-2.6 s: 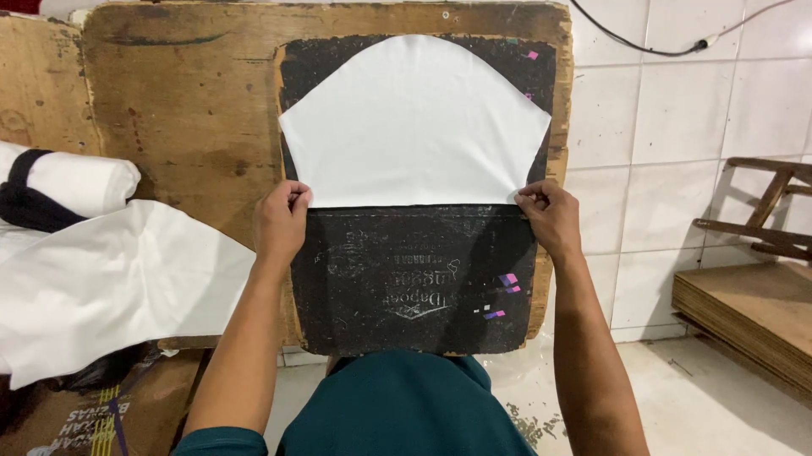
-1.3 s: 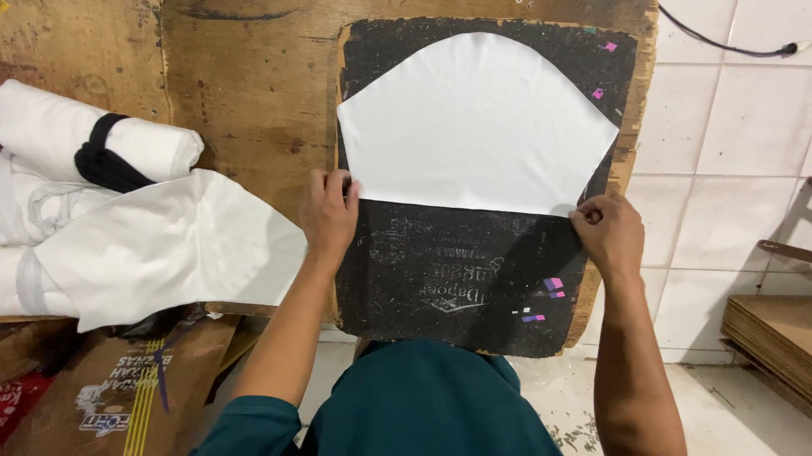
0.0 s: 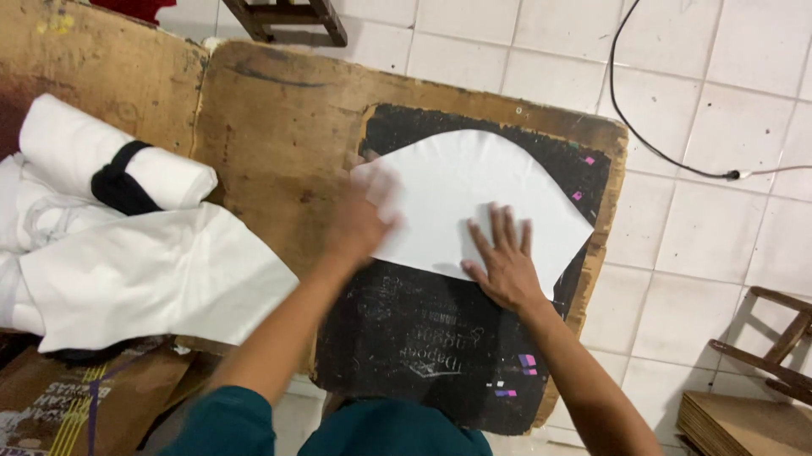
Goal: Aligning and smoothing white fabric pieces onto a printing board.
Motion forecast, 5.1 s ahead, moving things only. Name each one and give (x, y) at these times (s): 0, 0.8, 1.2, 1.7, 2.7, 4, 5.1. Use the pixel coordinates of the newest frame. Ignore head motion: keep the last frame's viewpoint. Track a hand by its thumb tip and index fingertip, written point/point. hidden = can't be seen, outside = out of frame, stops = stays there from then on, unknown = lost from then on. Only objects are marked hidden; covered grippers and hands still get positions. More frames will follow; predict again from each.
black printing board with grey lettering: hidden hidden hidden hidden (553, 301) outside (456, 308)
left hand: (397, 213)/(377, 168) (428, 223)/(426, 184) (367, 308)/(362, 263) (367, 360)/(352, 321) (509, 361)/(499, 306) outside (324, 367)/(328, 364)
right hand: (462, 257)/(469, 216) (462, 200)/(483, 165) (496, 323)/(535, 296) (567, 391)/(563, 399) (550, 352)/(551, 344) outside (579, 404)/(563, 408)

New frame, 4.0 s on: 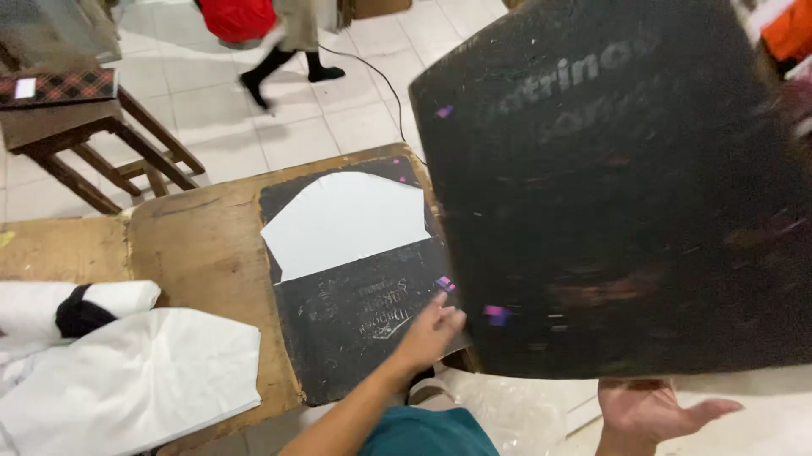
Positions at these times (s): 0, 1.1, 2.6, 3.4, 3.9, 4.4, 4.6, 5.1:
black printing board with grey lettering: (615, 196) (383, 258) (442, 194) (518, 253) (388, 252) (380, 258) (377, 258) (373, 257)
left hand: (459, 314)/(446, 298) (307, 338)/(312, 350) (296, 343)/(275, 333) (386, 320)/(383, 335) (295, 343)/(304, 360) (298, 362)/(308, 369) (299, 362)/(295, 363) (303, 366)/(279, 363)
right hand: (723, 394)/(678, 333) (489, 271)/(486, 283) (602, 214)/(604, 207) unknown

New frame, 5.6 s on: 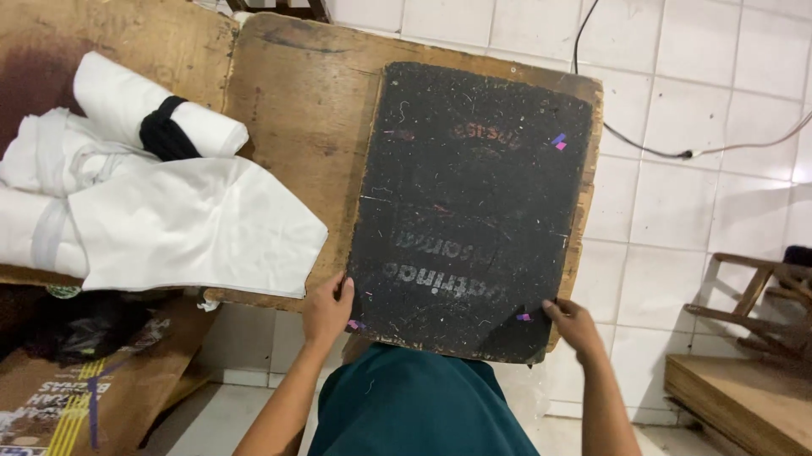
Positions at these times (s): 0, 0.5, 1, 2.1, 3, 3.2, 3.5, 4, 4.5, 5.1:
black printing board with grey lettering: (467, 210) (481, 200) (478, 210) (500, 165) stops
white fabric sleeve piece: (197, 228) (197, 228) (197, 228) (205, 237) (197, 226) (201, 222) (177, 223) (408, 410) (479, 413) (514, 216)
left hand: (354, 282)/(345, 274) (379, 253)/(352, 245) (372, 261)/(350, 248) (304, 294)/(299, 285) (292, 290)/(288, 285) (252, 239)/(254, 240) (119, 221)/(129, 223) (401, 402)/(393, 382) (407, 379)/(407, 374) (389, 169)/(390, 166)
right hand: (544, 301)/(554, 302) (537, 258)/(550, 256) (525, 259)/(554, 251) (454, 335)/(466, 299) (480, 387)/(498, 377) (488, 397)/(505, 388) (552, 365)/(563, 349) (407, 419)/(399, 389) outside (652, 220)/(651, 223)

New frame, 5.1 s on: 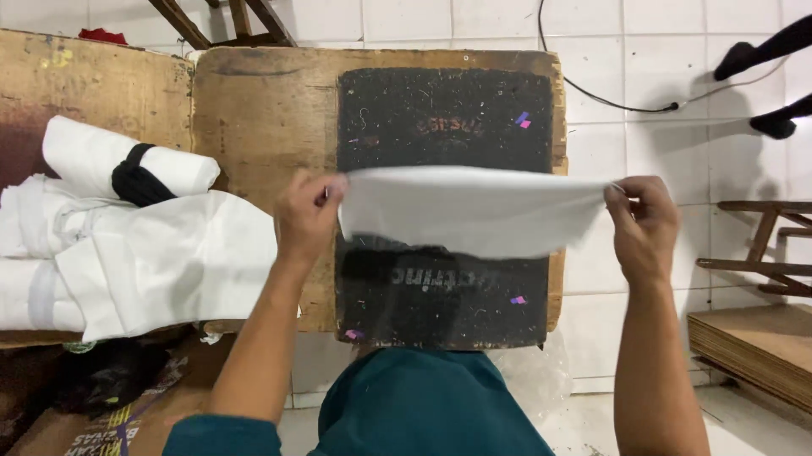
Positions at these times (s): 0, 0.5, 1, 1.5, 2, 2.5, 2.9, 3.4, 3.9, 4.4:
white fabric sleeve piece: (467, 209) (463, 95) (448, 127) (447, 133) (445, 123) (445, 133) (444, 135) (443, 138) (442, 142) (445, 145)
left hand: (342, 183)/(343, 180) (346, 134)/(357, 136) (358, 153)/(330, 136) (344, 121)/(340, 125) (365, 168)/(356, 156) (360, 183)/(360, 180) (359, 186)/(358, 184) (359, 190)/(358, 187) stops
right hand: (611, 188)/(611, 191) (589, 137)/(582, 143) (536, 148)/(558, 127) (546, 125)/(552, 121) (525, 177)/(536, 169) (529, 190)/(532, 187) (531, 198)/(534, 193) (531, 205)/(532, 199) (530, 206)/(531, 200) (532, 212)/(533, 206)

